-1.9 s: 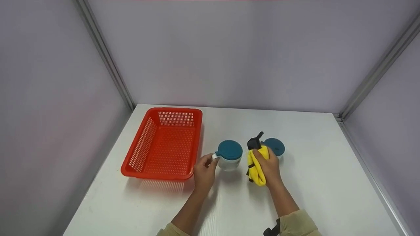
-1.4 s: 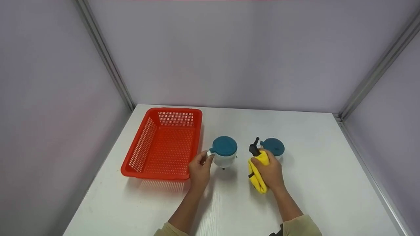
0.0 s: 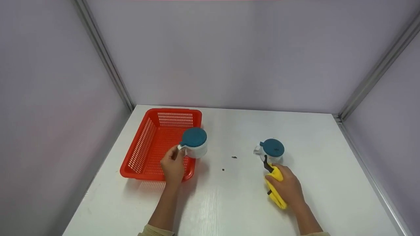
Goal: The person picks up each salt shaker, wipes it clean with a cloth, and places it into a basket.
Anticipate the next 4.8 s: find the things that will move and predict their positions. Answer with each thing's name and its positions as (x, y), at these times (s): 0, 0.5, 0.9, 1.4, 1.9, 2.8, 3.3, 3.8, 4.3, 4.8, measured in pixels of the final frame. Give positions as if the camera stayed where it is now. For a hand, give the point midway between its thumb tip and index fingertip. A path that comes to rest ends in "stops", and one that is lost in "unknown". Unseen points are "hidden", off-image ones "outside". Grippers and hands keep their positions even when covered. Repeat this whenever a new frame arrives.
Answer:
white salt shaker with teal lid: (195, 142) (186, 141) (181, 140) (179, 141) (181, 145) (183, 149) (181, 148) stops
yellow and dark gray cloth: (275, 187) (278, 190) (280, 192) stops
left hand: (180, 146) (173, 145) (168, 143) (166, 143) (169, 146) (172, 149) (171, 153) (172, 156) (173, 157) (170, 151)
right hand: (268, 170) (272, 172) (273, 174) stops

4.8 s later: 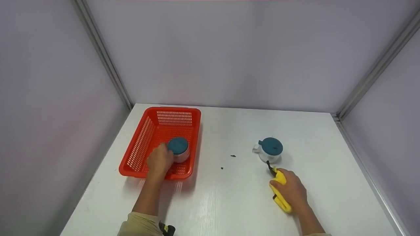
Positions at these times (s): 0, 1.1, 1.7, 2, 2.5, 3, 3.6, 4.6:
left hand: (169, 149) (227, 140) (238, 140) (242, 140) (250, 142) (260, 144) (263, 147) (255, 151)
right hand: (273, 174) (273, 175) (279, 175) stops

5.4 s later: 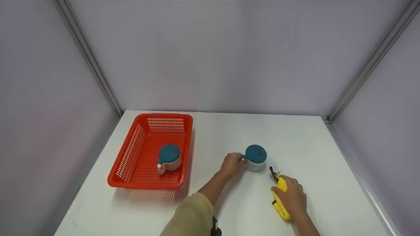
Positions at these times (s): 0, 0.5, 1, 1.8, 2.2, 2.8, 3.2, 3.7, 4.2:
white salt shaker with teal lid: (255, 157) (249, 157) (243, 157) (232, 159) (227, 161) (225, 162) (227, 160) stops
yellow and dark gray cloth: (280, 197) (280, 197) (280, 198) (271, 192) (262, 183) (241, 178) (236, 178) (234, 177) (232, 176)
left hand: (245, 161) (239, 160) (233, 160) (221, 162) (217, 165) (214, 167) (217, 166) stops
right hand: (275, 181) (275, 181) (275, 181) (271, 173) (266, 165) (249, 160) (243, 160) (239, 160) (236, 161)

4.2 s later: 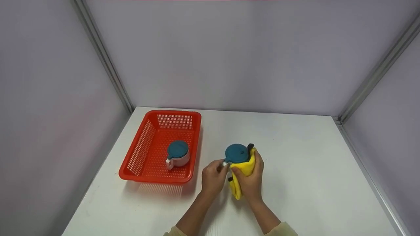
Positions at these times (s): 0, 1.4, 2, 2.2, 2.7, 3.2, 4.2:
yellow and dark gray cloth: (240, 173) (238, 174) (241, 176) (241, 175) (248, 174) (250, 171) (243, 170)
right hand: (243, 158) (240, 162) (245, 159) (248, 158) (256, 156) (254, 155) (244, 158)

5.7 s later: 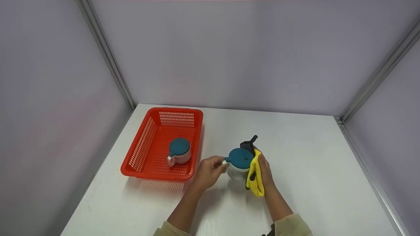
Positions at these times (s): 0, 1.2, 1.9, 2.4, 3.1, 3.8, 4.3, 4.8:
white salt shaker with teal lid: (240, 163) (244, 167) (244, 171) (244, 174) (244, 170) (243, 157) (247, 159) (245, 155)
left hand: (227, 163) (232, 165) (231, 166) (231, 168) (231, 163) (231, 158) (236, 160) (236, 161)
right hand: (257, 150) (258, 153) (253, 153) (250, 155) (256, 151) (263, 147) (266, 150) (256, 153)

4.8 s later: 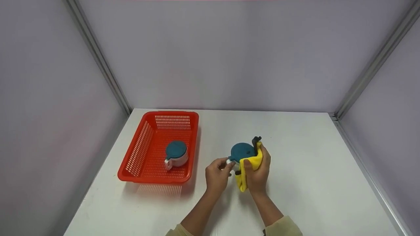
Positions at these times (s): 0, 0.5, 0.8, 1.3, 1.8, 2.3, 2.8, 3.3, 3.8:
white salt shaker with teal lid: (241, 155) (235, 154) (234, 154) (240, 162) (243, 164) (240, 162) hidden hidden hidden
yellow and dark gray cloth: (249, 166) (244, 165) (243, 167) (251, 164) (262, 159) (254, 163) (238, 167) stops
right hand: (252, 152) (240, 152) (238, 149) (244, 146) (259, 142) (252, 140) (228, 154) stops

